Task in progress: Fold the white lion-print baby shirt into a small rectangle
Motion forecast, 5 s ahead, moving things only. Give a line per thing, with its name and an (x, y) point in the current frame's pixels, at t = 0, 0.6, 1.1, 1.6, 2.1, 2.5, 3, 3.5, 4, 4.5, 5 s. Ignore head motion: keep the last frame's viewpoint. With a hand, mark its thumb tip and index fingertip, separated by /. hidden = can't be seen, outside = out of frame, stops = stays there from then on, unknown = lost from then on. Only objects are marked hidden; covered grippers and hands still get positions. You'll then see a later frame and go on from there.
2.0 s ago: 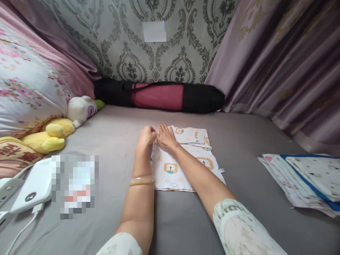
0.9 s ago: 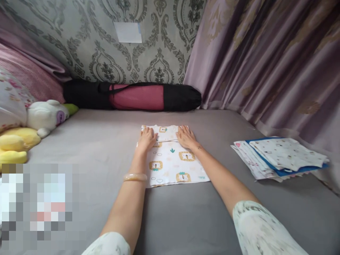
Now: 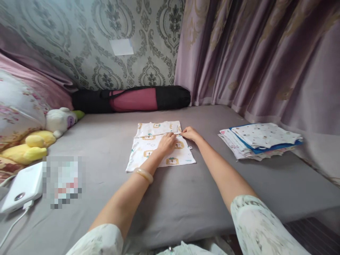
white lion-print baby shirt: (159, 145) (159, 144) (159, 144) (161, 144) (160, 144) (159, 141) (160, 134) (160, 132) stops
left hand: (175, 140)/(177, 139) (186, 145)/(185, 138) (181, 172)/(182, 160) (136, 171)/(139, 171) unknown
right hand: (180, 135)/(182, 136) (183, 133)/(182, 132) (179, 150)/(176, 148) (189, 165)/(185, 165) (192, 160)/(184, 162) (191, 152)/(188, 155) (183, 128)/(183, 129) (180, 121)/(181, 122) (180, 121)/(181, 122) (180, 121)/(182, 124) (181, 128)/(183, 125)

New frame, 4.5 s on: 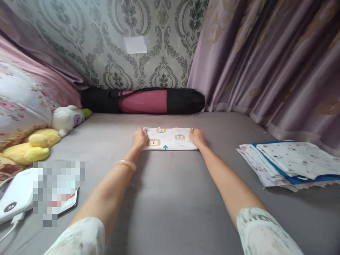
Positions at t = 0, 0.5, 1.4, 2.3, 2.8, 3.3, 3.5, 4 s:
left hand: (145, 129)/(144, 133) (143, 146)/(139, 141) (167, 136)/(168, 130) (167, 136)/(164, 130) (159, 134)/(152, 129) (153, 133)/(149, 129) (155, 133)/(150, 128) (159, 135)/(155, 130)
right hand: (192, 129)/(194, 133) (193, 137)/(195, 134) (169, 136)/(168, 129) (170, 136)/(170, 130) (179, 134)/(183, 129) (184, 134)/(188, 129) (184, 132)/(187, 128) unknown

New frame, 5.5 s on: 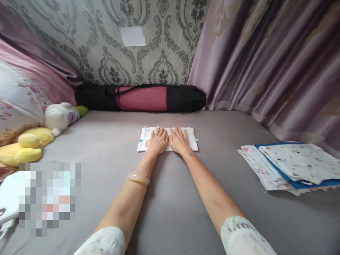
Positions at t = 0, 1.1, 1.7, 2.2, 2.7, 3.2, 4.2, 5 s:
left hand: (167, 136)/(166, 130) (150, 130)/(153, 125) (145, 130)/(147, 123) (140, 129)/(143, 124) (137, 128)/(140, 123) (155, 129)/(158, 124) (162, 132)/(160, 127) (159, 132)/(156, 128)
right hand: (171, 136)/(171, 129) (160, 135)/(162, 129) (153, 134)/(155, 128) (152, 134)/(155, 129) (140, 139)/(141, 131) (162, 135)/(163, 128) (172, 133)/(175, 126) (176, 132)/(179, 127)

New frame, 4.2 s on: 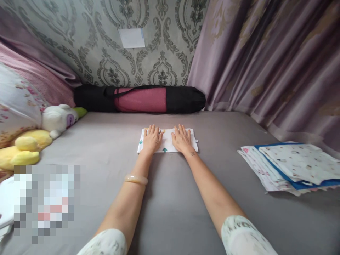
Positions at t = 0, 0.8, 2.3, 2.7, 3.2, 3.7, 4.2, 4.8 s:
white lion-print baby shirt: (168, 140) (168, 140) (168, 140) (168, 139) (170, 129) (170, 156) (170, 159) (170, 156)
left hand: (162, 134)/(159, 129) (159, 133)/(156, 129) (151, 131)/(151, 128) (149, 129)/(149, 128) (145, 121)/(146, 120) (142, 162)/(150, 159) (144, 174)/(151, 170) (169, 153)/(168, 144)
right hand: (172, 134)/(175, 128) (176, 133)/(178, 128) (185, 131)/(183, 130) (188, 129)/(185, 128) (196, 124)/(194, 120) (202, 160)/(193, 159) (203, 170)/(189, 165) (172, 154)/(170, 145)

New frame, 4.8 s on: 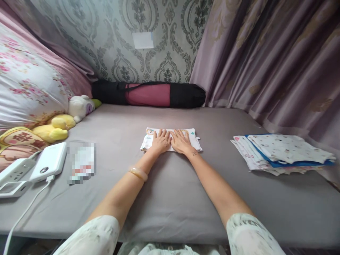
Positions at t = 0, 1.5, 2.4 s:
left hand: (170, 138)/(170, 132) (170, 138)/(168, 133) (163, 136)/(160, 131)

